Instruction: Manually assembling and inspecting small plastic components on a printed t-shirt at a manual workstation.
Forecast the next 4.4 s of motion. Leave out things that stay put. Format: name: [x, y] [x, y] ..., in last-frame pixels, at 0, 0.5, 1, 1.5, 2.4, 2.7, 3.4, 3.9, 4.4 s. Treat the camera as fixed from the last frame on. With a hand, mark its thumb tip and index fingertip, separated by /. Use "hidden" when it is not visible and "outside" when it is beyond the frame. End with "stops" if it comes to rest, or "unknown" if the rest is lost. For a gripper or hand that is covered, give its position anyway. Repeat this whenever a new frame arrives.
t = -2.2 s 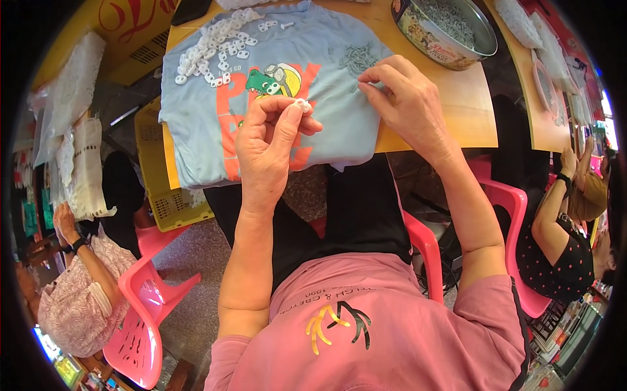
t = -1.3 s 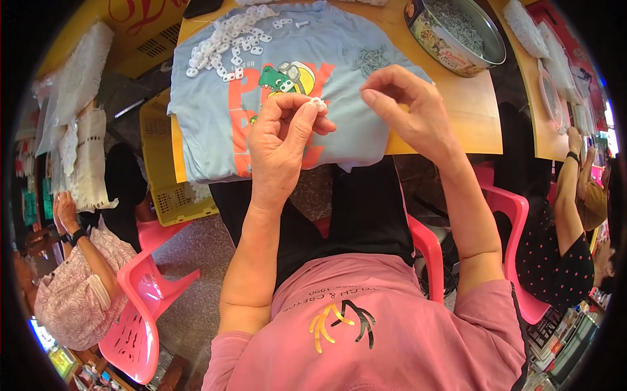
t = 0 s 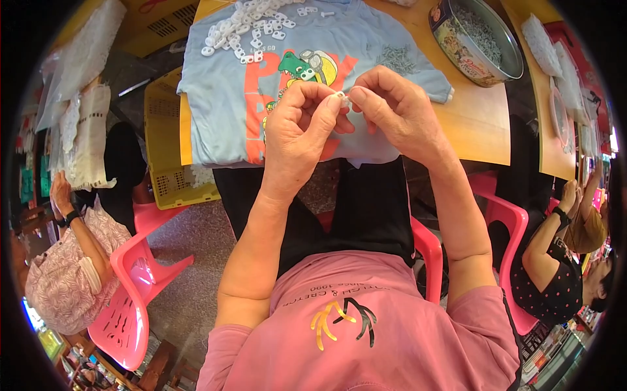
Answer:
right hand: [354, 92]/[357, 95] [356, 90]/[359, 93] [353, 93]/[358, 93] [348, 91]/[351, 90] [357, 88]/[357, 80] [353, 93]/[359, 87] [356, 97]/[358, 93] [361, 100]/[367, 94] [357, 105]/[366, 100]

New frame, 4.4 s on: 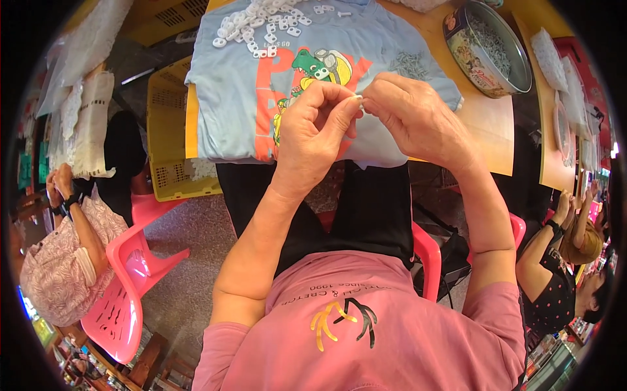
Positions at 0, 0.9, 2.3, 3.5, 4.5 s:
white two-hole plastic piece: [360, 99] [360, 95] [363, 103] [360, 101] [346, 93]
left hand: [356, 101]/[354, 103] [357, 99]/[354, 101] [357, 106]/[357, 105] [352, 103]/[355, 102] [339, 91]/[342, 91]
right hand: [371, 108]/[380, 104] [378, 102]/[386, 97] [323, 3]/outside [312, 2]/outside [382, 78]/[366, 76]

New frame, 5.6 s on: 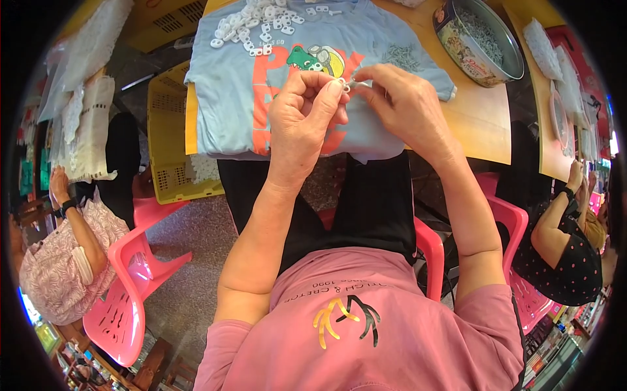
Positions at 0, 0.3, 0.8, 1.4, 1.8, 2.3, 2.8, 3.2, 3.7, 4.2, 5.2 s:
white two-hole plastic piece: [343, 85] [345, 85] [345, 85] [344, 82] [327, 77] [337, 83] [341, 83] [339, 80] [338, 80] [329, 83] [311, 107]
round white plastic wheel: hidden hidden hidden hidden hidden [368, 68] [353, 71] [351, 72] [340, 73] [335, 73] [312, 93]
left hand: [336, 86]/[338, 86] [339, 86]/[338, 87] [340, 87]/[340, 87] [341, 86]/[341, 86] [318, 78]/[323, 78] [331, 82]/[333, 83] [334, 82]/[336, 83] [333, 81]/[335, 82] [330, 81]/[332, 82] [316, 83]/[326, 79] [313, 124]/[329, 59]
right hand: [369, 86]/[367, 76] [363, 81]/[367, 75] [360, 88]/[365, 85] [357, 87]/[359, 85] [371, 84]/[375, 77] [376, 69]/[372, 62] [362, 71]/[356, 62] [360, 77]/[359, 64] [350, 79]/[347, 65] [347, 74]/[338, 68] [329, 93]/[313, 87]

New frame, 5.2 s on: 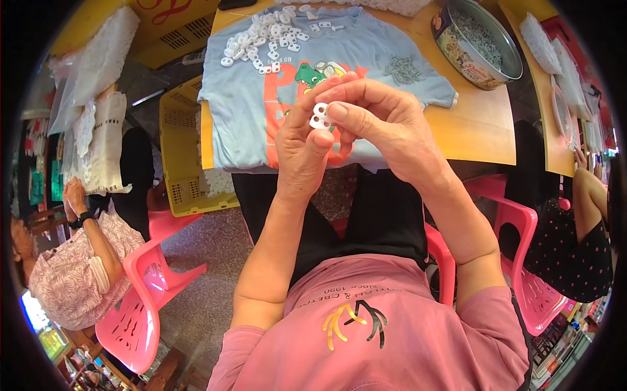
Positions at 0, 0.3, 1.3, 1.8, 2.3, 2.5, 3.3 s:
white two-hole plastic piece: [319, 122] [317, 128] [325, 133] [327, 110] hidden hidden hidden
round white plastic wheel: [320, 109] [318, 117] [325, 125] [327, 103] hidden hidden hidden
left hand: [322, 139]/[334, 75] [328, 145]/[334, 76] [344, 146]/[333, 105] [353, 136]/[330, 77] [355, 109]/[350, 79] [373, 123]/[374, 111] [332, 98]/[335, 89]
right hand: [335, 109]/[321, 103] [334, 113]/[319, 110] [341, 124]/[327, 123] [339, 97]/[325, 92] [224, 3]/[221, 2] [278, 32]/[278, 28] [330, 54]/[329, 62]

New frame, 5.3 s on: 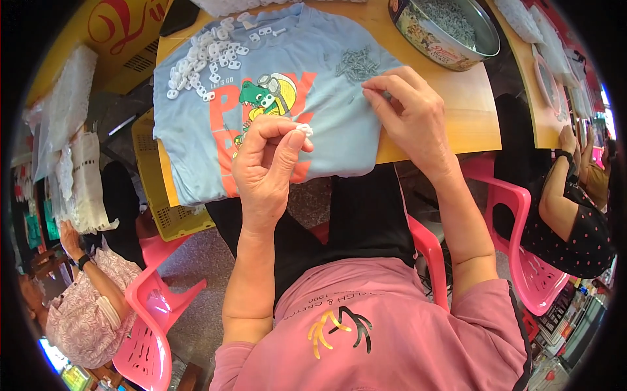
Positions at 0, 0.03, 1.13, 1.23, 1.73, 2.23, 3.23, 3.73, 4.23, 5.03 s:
white two-hole plastic piece: [305, 130] [305, 130] [299, 117] [299, 116] [299, 115] [297, 111] [294, 108] stops
small metal pin: hidden hidden [318, 107] [310, 109] [308, 115] [306, 113] [301, 110] hidden hidden hidden
left hand: [298, 134]/[299, 132] [299, 135]/[300, 132] [293, 123]/[295, 119] [292, 122]/[294, 118] [294, 122]/[295, 119] [298, 118]/[297, 119] [290, 112]/[292, 112] [294, 116]/[294, 116] [283, 110]/[289, 109] [290, 113]/[294, 112]
right hand: [372, 94]/[372, 86] [372, 94]/[371, 87] [334, 108]/[329, 102] [325, 107]/[317, 101] [312, 107]/[310, 110] [312, 107]/[319, 106] [312, 109]/[312, 96] [307, 108]/[316, 105] [304, 100]/[310, 96] [304, 111]/[311, 106]

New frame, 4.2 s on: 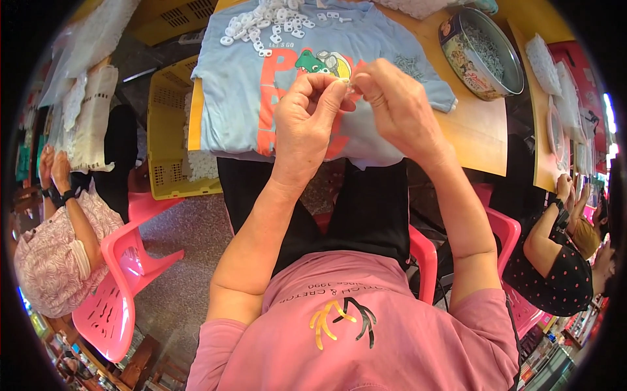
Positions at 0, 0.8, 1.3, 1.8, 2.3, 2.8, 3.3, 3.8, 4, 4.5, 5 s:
round white plastic wheel: hidden hidden hidden hidden hidden hidden hidden [359, 58] [358, 64] [355, 75] [355, 70]
left hand: [340, 84]/[342, 86] [345, 88]/[347, 89] [346, 86]/[348, 90] [351, 90]/[351, 90] [352, 91]/[352, 93] [333, 83]/[337, 86] [339, 88]/[342, 90] [334, 88]/[338, 81] stops
right hand: [361, 81]/[366, 80] [358, 90]/[366, 88] [374, 91]/[381, 90] [363, 95]/[377, 94] [361, 93]/[368, 101] [318, 23]/[322, 17] [304, 13]/[306, 6] [373, 57]/[363, 56] [374, 64]/[361, 62] [363, 72]/[349, 64] [360, 71]/[359, 62]

